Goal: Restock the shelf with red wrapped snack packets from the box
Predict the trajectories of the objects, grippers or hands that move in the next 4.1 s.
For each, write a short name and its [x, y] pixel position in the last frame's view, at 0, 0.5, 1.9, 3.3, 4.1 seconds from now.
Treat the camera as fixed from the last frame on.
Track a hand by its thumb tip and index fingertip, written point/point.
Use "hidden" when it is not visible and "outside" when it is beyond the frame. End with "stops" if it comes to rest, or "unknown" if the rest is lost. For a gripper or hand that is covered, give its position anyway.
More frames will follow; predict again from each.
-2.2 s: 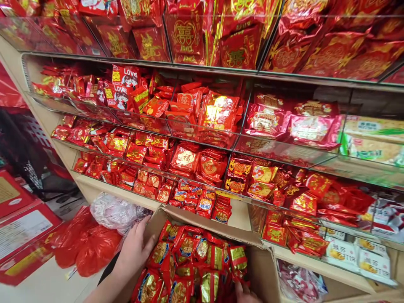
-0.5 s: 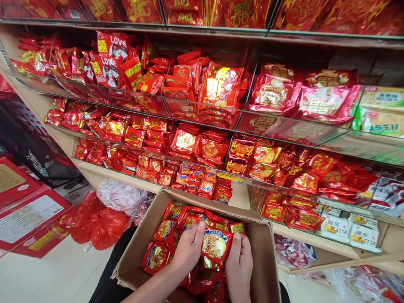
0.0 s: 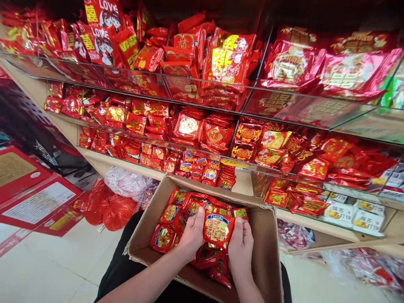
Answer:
red and gold snack packet: [217, 230] [211, 233] [226, 182] hidden hidden
left hand: [205, 209]/[212, 220] [216, 240]/[214, 234] [199, 257]/[204, 253] [218, 226]/[217, 230] [214, 216]/[210, 219]
right hand: [238, 220]/[231, 226] [219, 225]/[216, 232] [227, 184]/[229, 181] [232, 223]/[230, 221] [234, 222]/[231, 227]

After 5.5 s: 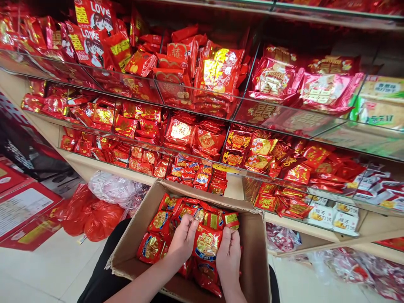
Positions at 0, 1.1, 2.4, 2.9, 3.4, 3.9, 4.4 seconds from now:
left hand: [196, 222]/[196, 229] [199, 223]/[199, 229] [158, 198]/[155, 186] [158, 199]/[156, 189] [158, 199]/[155, 190] [158, 199]/[154, 190] [158, 200]/[156, 184]
right hand: [227, 231]/[223, 238] [216, 249]/[216, 237] unknown

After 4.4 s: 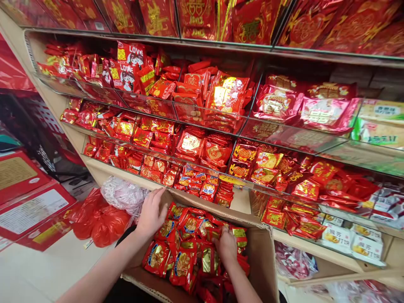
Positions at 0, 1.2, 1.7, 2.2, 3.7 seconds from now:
red and gold snack packet: [215, 233] [209, 243] [210, 245] [212, 247] [209, 257]
left hand: [167, 205]/[167, 191] [202, 226]/[201, 235] [198, 224]/[196, 237] [201, 223]/[204, 231] [208, 265]/[212, 237]
right hand: [217, 239]/[220, 232] [223, 233]/[221, 247] [229, 238]/[226, 240] [231, 236]/[226, 241] [213, 268]/[214, 242]

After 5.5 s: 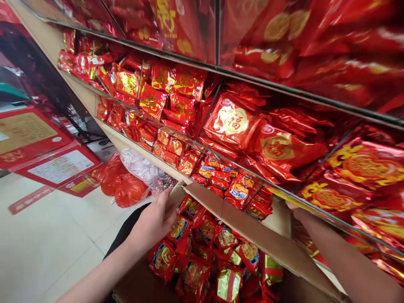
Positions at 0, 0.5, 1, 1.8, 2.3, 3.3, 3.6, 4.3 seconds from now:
red and gold snack packet: hidden hidden hidden [229, 282] outside outside outside outside
left hand: [176, 210]/[173, 187] [176, 210]/[174, 188] [177, 210]/[174, 191] [174, 217]/[174, 194] outside/[255, 300] [250, 287]/[242, 290] [243, 285]/[233, 296] outside

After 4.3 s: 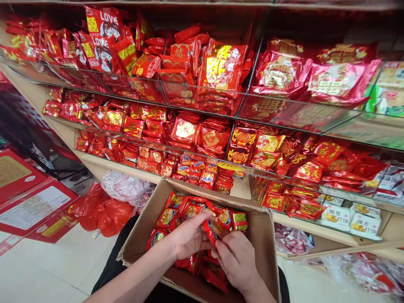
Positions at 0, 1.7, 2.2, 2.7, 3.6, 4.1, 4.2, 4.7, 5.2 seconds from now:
red and gold snack packet: hidden hidden hidden hidden [224, 217] [213, 230] [214, 232] [214, 236] [217, 231]
left hand: [210, 213]/[218, 221] [161, 202]/[156, 191] [160, 202]/[158, 195] [161, 201]/[157, 193] [157, 200]/[155, 187] [210, 217]/[211, 224] [209, 216]/[209, 225] [208, 214]/[212, 226] [209, 211]/[200, 225]

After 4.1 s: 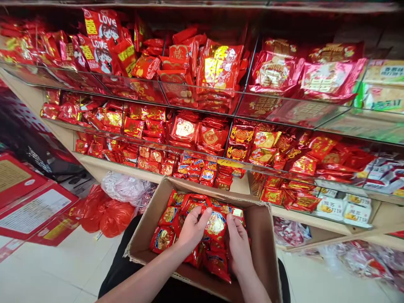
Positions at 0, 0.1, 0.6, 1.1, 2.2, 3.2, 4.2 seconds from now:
left hand: [212, 212]/[212, 219] [211, 211]/[211, 220] [209, 209]/[213, 221] [211, 206]/[203, 221] [211, 208]/[212, 217] [214, 220]/[218, 223] [202, 209]/[203, 218]
right hand: [227, 218]/[224, 220] [230, 214]/[226, 218] [236, 218]/[229, 222] [240, 216]/[233, 222] [238, 218]/[231, 222] [223, 222]/[224, 211] [227, 219]/[222, 228]

